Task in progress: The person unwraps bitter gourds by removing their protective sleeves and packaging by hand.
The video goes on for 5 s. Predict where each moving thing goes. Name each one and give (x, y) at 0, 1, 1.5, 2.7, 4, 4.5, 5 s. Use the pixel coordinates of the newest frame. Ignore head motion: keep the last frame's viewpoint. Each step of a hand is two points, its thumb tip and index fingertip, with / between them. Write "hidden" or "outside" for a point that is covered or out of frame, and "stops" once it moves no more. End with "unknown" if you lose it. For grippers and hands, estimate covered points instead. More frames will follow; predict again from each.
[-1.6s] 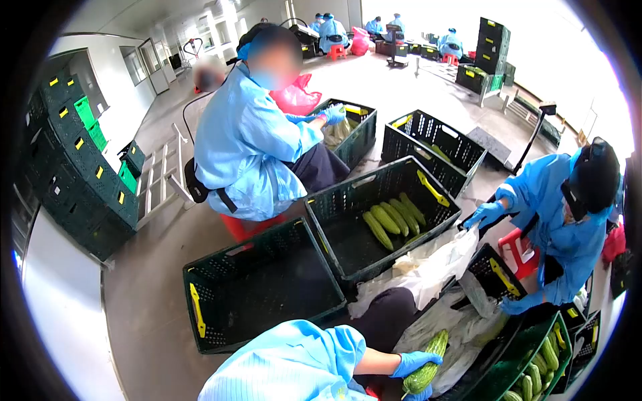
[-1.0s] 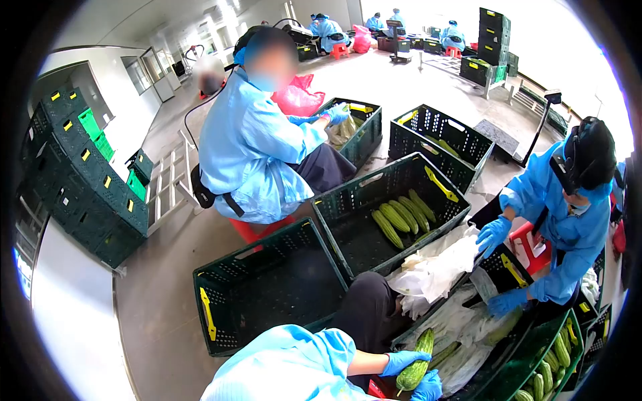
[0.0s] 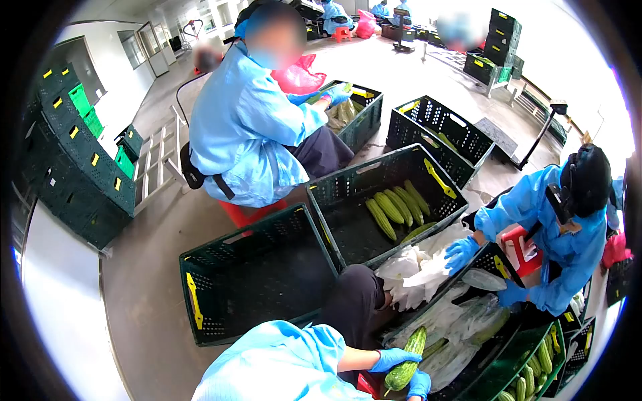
left hand: (422, 357)/(420, 365) (408, 359)/(406, 369) (410, 368)/(409, 368) (413, 370)/(413, 368) (412, 372)/(414, 368) (413, 372)/(413, 371) (409, 371)/(409, 366)
right hand: (414, 368)/(414, 374) (430, 368)/(421, 375) (430, 367)/(422, 373) (427, 365)/(420, 373) (420, 366)/(415, 375) (422, 368)/(417, 374) (427, 364)/(420, 372)

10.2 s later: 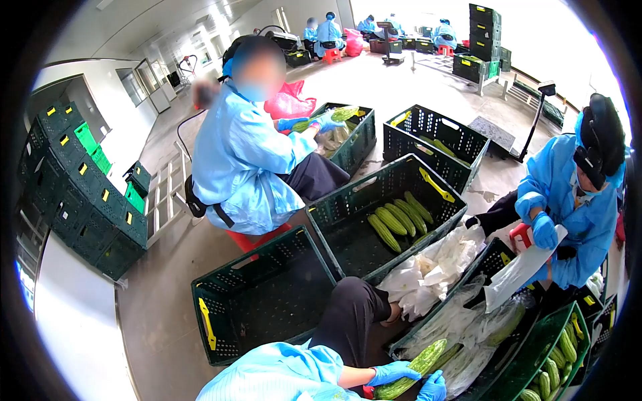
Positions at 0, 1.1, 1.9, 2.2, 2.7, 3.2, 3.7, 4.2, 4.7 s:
green bitter gourd: (414, 370) (411, 365) (478, 160) (445, 149) stops
left hand: (420, 376)/(422, 372) (423, 365)/(423, 373) (466, 166)/(477, 171) (444, 314)/(447, 288) (411, 338)/(412, 327) (407, 337)/(413, 323) (409, 337)/(414, 324) stops

